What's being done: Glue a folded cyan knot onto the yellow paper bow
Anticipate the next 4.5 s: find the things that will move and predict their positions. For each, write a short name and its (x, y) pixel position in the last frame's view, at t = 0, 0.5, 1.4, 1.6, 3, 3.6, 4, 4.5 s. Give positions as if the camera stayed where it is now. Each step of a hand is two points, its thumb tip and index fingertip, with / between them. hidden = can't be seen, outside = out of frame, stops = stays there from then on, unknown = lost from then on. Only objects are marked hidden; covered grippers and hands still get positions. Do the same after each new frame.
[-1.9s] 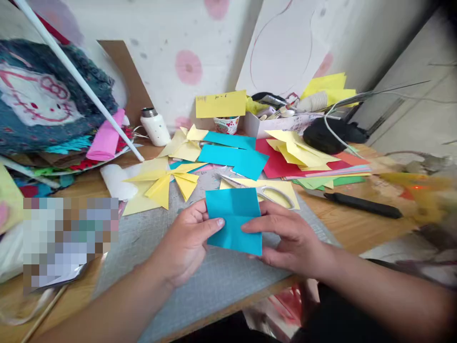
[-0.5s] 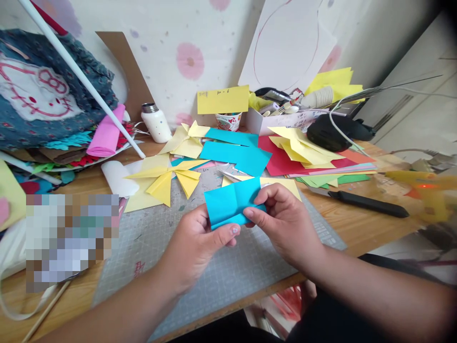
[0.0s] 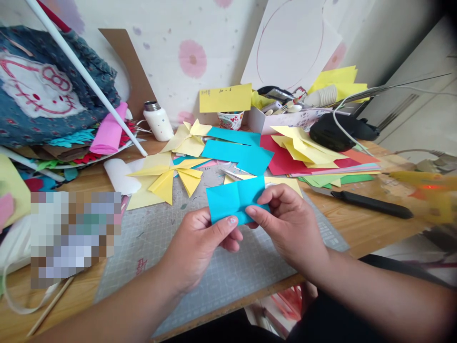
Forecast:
folded cyan paper square: (236, 203) (235, 203) (231, 207) (230, 208) (232, 209) (233, 210) (234, 212) (245, 208)
left hand: (240, 217)/(238, 226) (238, 216)/(237, 227) (241, 219)/(242, 219) (240, 219)/(240, 219) (233, 219)/(231, 228) (233, 220)/(231, 229) (241, 227)/(239, 230) (238, 223)/(232, 231)
right hand: (247, 210)/(263, 206) (246, 208)/(262, 209) (243, 213)/(258, 213) (242, 212)/(257, 210) (245, 226)/(249, 232) (250, 229)/(261, 231) (241, 219)/(255, 225) (248, 219)/(262, 225)

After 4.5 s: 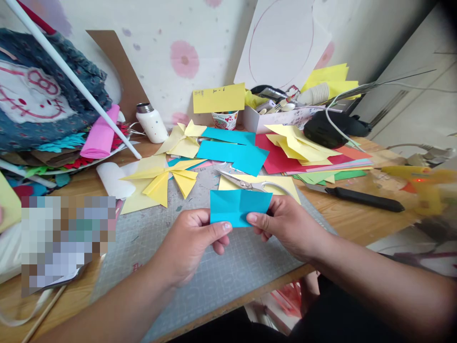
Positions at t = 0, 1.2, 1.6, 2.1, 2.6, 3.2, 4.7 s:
folded cyan paper square: (239, 209) (234, 214) (228, 213) (228, 208) (223, 208) (232, 206) (221, 193)
left hand: (233, 223)/(227, 232) (234, 218)/(235, 214) (229, 217)/(229, 221) (235, 222)/(237, 216) (230, 219)/(230, 222) (233, 223)/(226, 231) (221, 205)/(215, 216)
right hand: (242, 219)/(256, 224) (241, 224)/(255, 230) (243, 213)/(258, 228) (243, 211)/(257, 225) (236, 218)/(247, 226) (243, 226)/(258, 229) (265, 211)/(273, 205)

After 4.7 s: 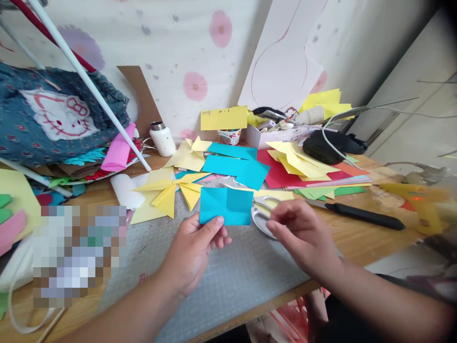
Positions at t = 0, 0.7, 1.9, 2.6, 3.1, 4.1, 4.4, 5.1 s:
folded cyan paper square: (226, 207) (234, 214) (235, 258) (234, 261) (232, 260) (234, 260) (237, 261) (240, 264)
left hand: (226, 218)/(221, 228) (228, 221)/(226, 215) (235, 232)/(232, 244) (238, 231)/(236, 244) (232, 221)/(233, 238) (235, 233)/(225, 255) (238, 233)/(226, 254) (238, 244)/(217, 262)
right hand: (267, 225)/(274, 220) (257, 229)/(245, 227) (254, 237)/(237, 236) (257, 248)/(238, 252) (258, 251)/(237, 252) (238, 243)/(246, 245) (239, 244)/(248, 244) (240, 246)/(244, 247)

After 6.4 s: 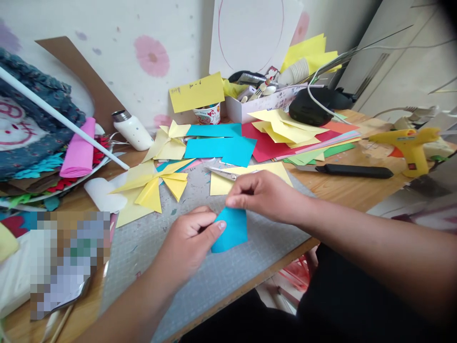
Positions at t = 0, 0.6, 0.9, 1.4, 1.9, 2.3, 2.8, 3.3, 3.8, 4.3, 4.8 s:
folded cyan paper square: (231, 230) (218, 201) (215, 204) (209, 200) (215, 207) (214, 202) (211, 203) (212, 204) (212, 203) (217, 199) (215, 198)
left hand: (226, 222)/(214, 243) (219, 211)/(220, 214) (220, 216)/(218, 222) (215, 209)/(218, 207) (222, 215)/(225, 221) (232, 222)/(230, 227) (223, 217)/(231, 227) (229, 220)/(234, 231) (222, 223)/(223, 231) (227, 227)/(228, 236) (224, 224)/(227, 235)
right hand: (226, 203)/(231, 206) (232, 221)/(221, 225) (225, 222)/(225, 224) (222, 220)/(215, 205) (225, 224)/(235, 220) (223, 216)/(226, 197) (219, 211)/(228, 195) (219, 205)/(230, 202) (226, 230)/(225, 221) (222, 221)/(231, 218) (222, 220)/(228, 204)

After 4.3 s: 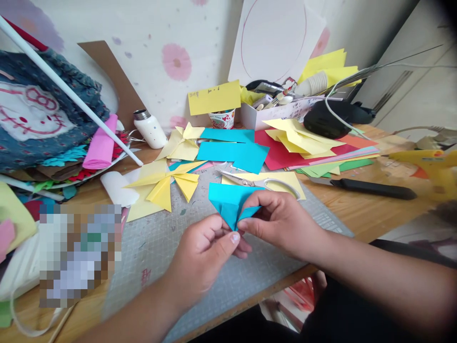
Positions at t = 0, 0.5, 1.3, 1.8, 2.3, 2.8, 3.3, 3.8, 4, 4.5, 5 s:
left hand: (242, 233)/(242, 243) (237, 229)/(240, 241) (238, 227)/(240, 241) (235, 225)/(238, 238) (240, 228)/(240, 229) (229, 220)/(228, 231) (235, 221)/(239, 224) (232, 221)/(242, 227) (235, 226)/(242, 233) (229, 223)/(237, 236) (235, 225)/(240, 234)
right hand: (237, 226)/(246, 224) (236, 225)/(243, 209) (234, 220)/(239, 199) (236, 222)/(238, 191) (239, 216)/(244, 193) (235, 216)/(236, 195) (237, 214)/(243, 214) (238, 212)/(244, 213) (238, 212)/(245, 214) (235, 212)/(245, 214) (237, 219)/(245, 221)

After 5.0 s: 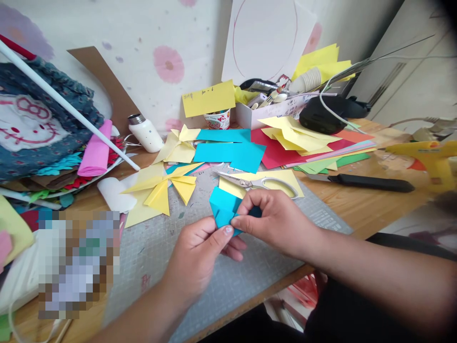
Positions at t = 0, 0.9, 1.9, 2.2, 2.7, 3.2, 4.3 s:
folded cyan paper square: (225, 209) (234, 212) (243, 218) (244, 224) (237, 225) (229, 243) (225, 244)
left hand: (232, 227)/(237, 236) (233, 226)/(230, 246) (238, 228)/(231, 249) (239, 238)/(231, 248) (225, 214)/(225, 224) (224, 219)/(216, 240) (224, 220)/(223, 235)
right hand: (233, 221)/(242, 222) (236, 236)/(235, 206) (266, 245)/(255, 210) (259, 215)/(242, 188) (247, 224)/(236, 206) (247, 225)/(229, 223) (237, 239)/(235, 240)

